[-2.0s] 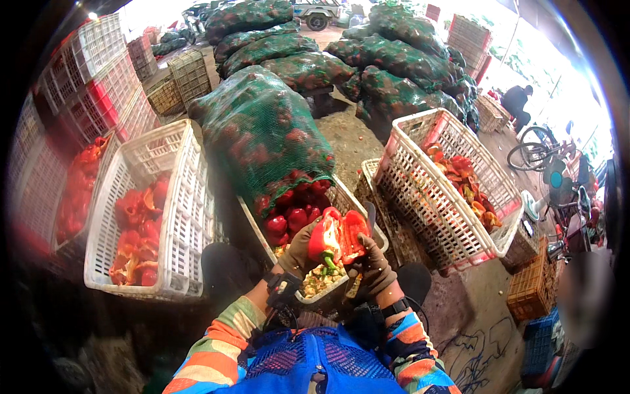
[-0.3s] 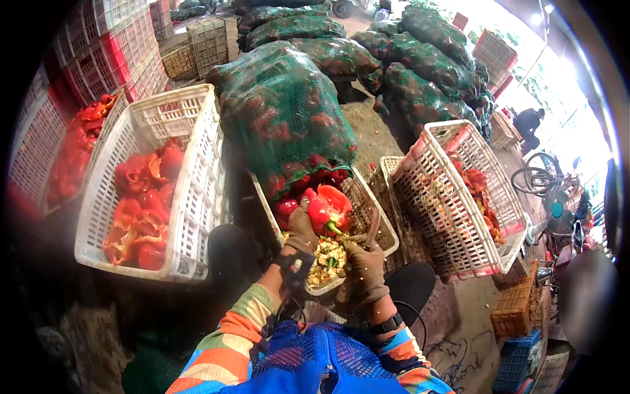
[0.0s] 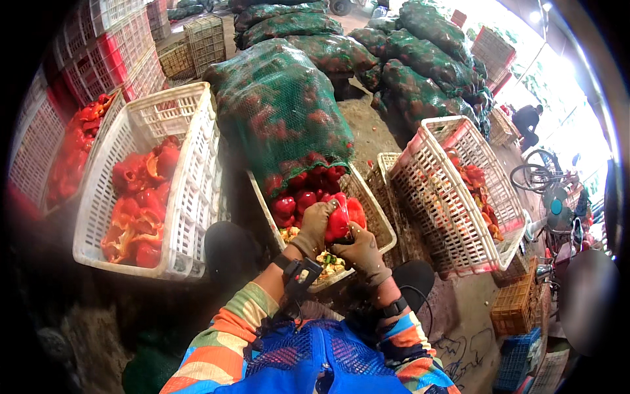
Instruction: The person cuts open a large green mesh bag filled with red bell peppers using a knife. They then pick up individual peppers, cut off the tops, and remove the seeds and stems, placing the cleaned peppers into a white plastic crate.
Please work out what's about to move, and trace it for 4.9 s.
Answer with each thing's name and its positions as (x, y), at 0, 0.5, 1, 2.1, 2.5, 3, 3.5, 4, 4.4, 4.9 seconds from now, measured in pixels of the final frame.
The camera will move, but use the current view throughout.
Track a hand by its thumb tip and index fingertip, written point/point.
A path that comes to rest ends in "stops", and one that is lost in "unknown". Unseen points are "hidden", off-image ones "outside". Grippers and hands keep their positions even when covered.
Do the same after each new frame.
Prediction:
curved knife with yellow handle: (373, 227) (375, 220) (377, 211) (372, 238) (366, 234) (390, 216) (382, 239) hidden hidden hidden
red bell pepper: (344, 218) (325, 215) (237, 176) hidden hidden hidden hidden hidden hidden hidden
red bell pepper: hidden hidden (297, 230) (334, 231) (347, 213) (352, 215) (345, 240) (336, 224) (337, 217) (324, 205)
left hand: (332, 200)/(337, 206) (320, 201)/(327, 198) (205, 170)/(211, 159) (347, 225)/(339, 215) (358, 205)/(354, 194) (355, 208)/(362, 198) (331, 227)/(349, 228) (319, 208)/(333, 204) (329, 201)/(344, 204) (298, 211)/(315, 216)
right hand: (334, 245)/(340, 229) (352, 237)/(360, 222) (339, 208)/(330, 203) (366, 237)/(360, 240) (355, 236)/(351, 238) (370, 227)/(367, 217) (373, 251)/(357, 243) (354, 242)/(365, 221) (332, 242)/(339, 216) (344, 247)/(352, 223)

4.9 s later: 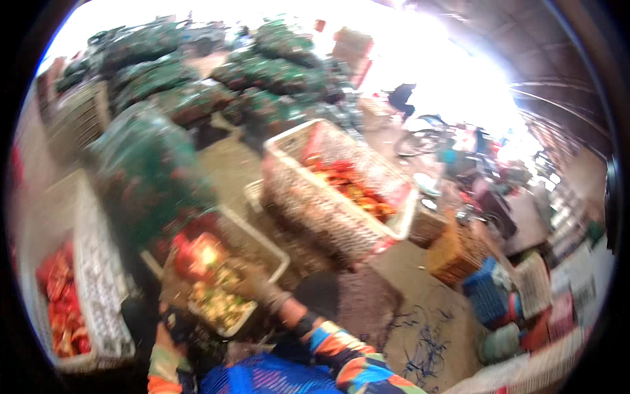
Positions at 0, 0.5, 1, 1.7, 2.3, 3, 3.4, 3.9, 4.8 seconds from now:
curved knife with yellow handle: hidden (204, 261) (252, 238) (252, 259) (244, 265) (228, 261) (229, 270) (240, 272) (253, 275)
large red bell pepper: hidden hidden hidden (179, 260) (203, 255) (213, 265) (212, 273) (216, 274) (193, 263)
left hand: (173, 269)/(191, 268) (174, 246)/(187, 239) (156, 245)/(169, 240) (182, 251)/(180, 257) (198, 250)/(201, 250) (198, 258)/(208, 252) (197, 262)/(207, 259) (205, 262)/(209, 263) (194, 250)/(186, 250)
right hand: (225, 286)/(224, 263) (215, 284)/(208, 255) (232, 262)/(233, 245) (235, 266)/(236, 265) (233, 268)/(233, 270) (223, 278)/(223, 273) (220, 286)/(222, 288) (229, 284)/(239, 292) (241, 276)/(242, 279)

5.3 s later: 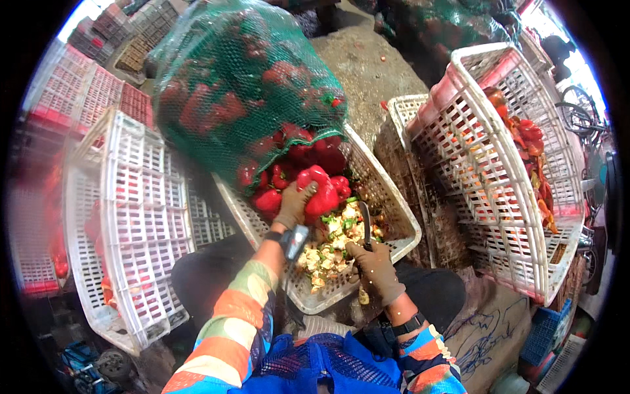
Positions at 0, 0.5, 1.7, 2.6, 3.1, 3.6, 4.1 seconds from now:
curved knife with yellow handle: (367, 242) (347, 264) (418, 264) hidden hidden (379, 255) (221, 265)
large red bell pepper: (318, 192) (305, 218) (321, 253) (328, 249) (310, 221) (320, 295) (197, 236)
left hand: (316, 183)/(315, 178) (293, 206)/(292, 190) (295, 239)/(318, 231) (309, 223)/(326, 225) (279, 208)/(295, 205) (295, 283)/(325, 263) (166, 212)/(180, 185)
right hand: (350, 247)/(351, 251) (341, 287)/(351, 283) (358, 277)/(368, 258) (318, 286)/(323, 259) (353, 290)/(364, 262) (356, 288)/(333, 249) (254, 322)/(215, 256)

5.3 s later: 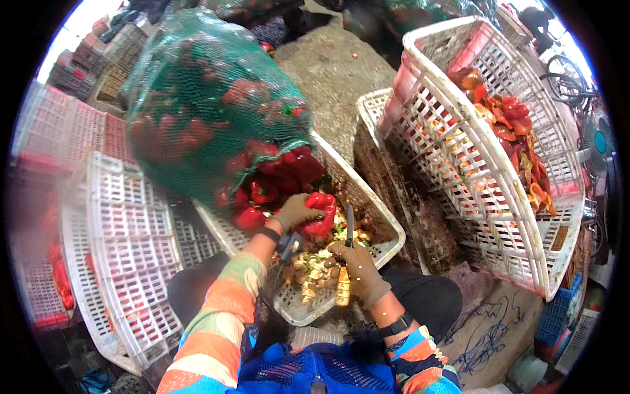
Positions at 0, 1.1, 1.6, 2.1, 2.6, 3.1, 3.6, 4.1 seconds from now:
curved knife with yellow handle: (348, 250) (354, 304) (360, 281) (269, 270) (275, 271) (283, 273) (286, 223) (343, 238)
red bell pepper: (318, 214) (291, 304) (299, 288) (272, 268) (276, 290) (108, 289) hidden hidden
red bell pepper: hidden hidden hidden hidden hidden hidden (234, 269) (298, 213)
left hand: (325, 214)/(318, 203) (275, 308)/(284, 281) (248, 278)/(288, 261) (263, 248)/(282, 240) (271, 280)/(286, 266) (82, 286)/(89, 265) (196, 205)/(194, 210) (298, 206)/(290, 213)
right hand: (337, 248)/(331, 250) (300, 322)/(315, 288) (350, 281)/(336, 276) (279, 303)/(280, 270) (321, 286)/(320, 238) (246, 289)/(243, 271) (264, 226)/(262, 216) (336, 241)/(331, 250)

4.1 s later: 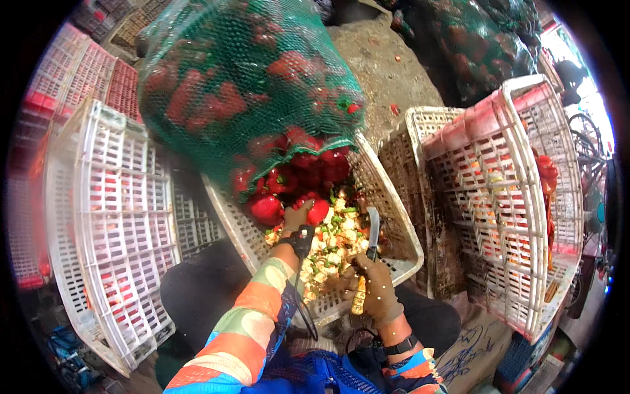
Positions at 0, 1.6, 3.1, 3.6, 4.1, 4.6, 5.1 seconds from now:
curved knife with yellow handle: (370, 254) (407, 317) (371, 252) (358, 260) (348, 267) (353, 264) (386, 279)
red bell pepper: (313, 210) (330, 363) (291, 342) (90, 393) hidden hidden hidden
red bell pepper: (266, 209) (266, 209) (266, 209) (266, 209) (266, 209) (277, 201) (340, 264)
left hand: (315, 202)/(302, 207) (284, 351)/(322, 316) (269, 349)/(306, 294) (62, 315)/(60, 275) (256, 185)/(248, 184) (294, 205)/(274, 198) (343, 272)/(337, 218)
right hand: (364, 256)/(355, 262) (396, 331)/(373, 311) (354, 302)/(357, 253) (179, 346)/(173, 308) (324, 270)/(322, 259) (339, 267)/(332, 261) (357, 293)/(360, 276)

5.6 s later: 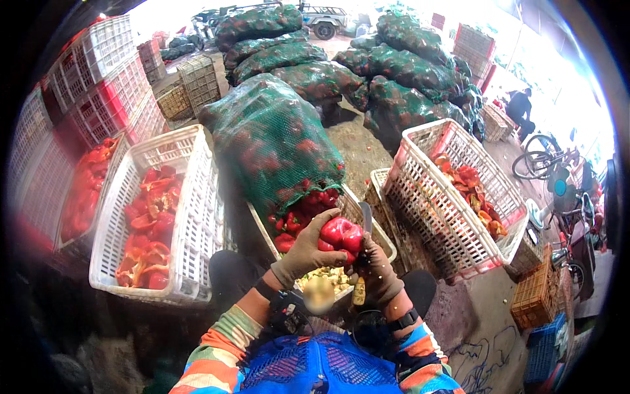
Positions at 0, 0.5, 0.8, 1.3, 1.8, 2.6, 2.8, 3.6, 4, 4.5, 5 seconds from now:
curved knife with yellow handle: (365, 236) (341, 240) (340, 249) (352, 266) (374, 220) (376, 225) (393, 223) (333, 247) (326, 259) (359, 247) (363, 235)
red bell pepper: (341, 239) (323, 229) (327, 237) (327, 232) (345, 228) (339, 236) (297, 232) (334, 240) (339, 250) (340, 255) hidden
left hand: (346, 258)/(337, 212) (334, 251)/(311, 200) (335, 257)/(319, 203) (331, 238)/(321, 196) (347, 225)/(338, 212) (317, 219)/(338, 222) (274, 209)/(309, 207) (323, 227)/(338, 222) (339, 240)/(346, 233) (343, 237)/(347, 237) (196, 192)/(222, 174)
right hand: (362, 232)/(349, 236) (342, 263)/(342, 262) (346, 269)/(347, 263) (353, 277)/(357, 274) (344, 236)/(359, 218) (385, 225)/(360, 227) (393, 222)/(371, 224) (332, 262)/(341, 236) (337, 276)/(342, 248) (340, 265)/(342, 257) (348, 245)/(353, 239)

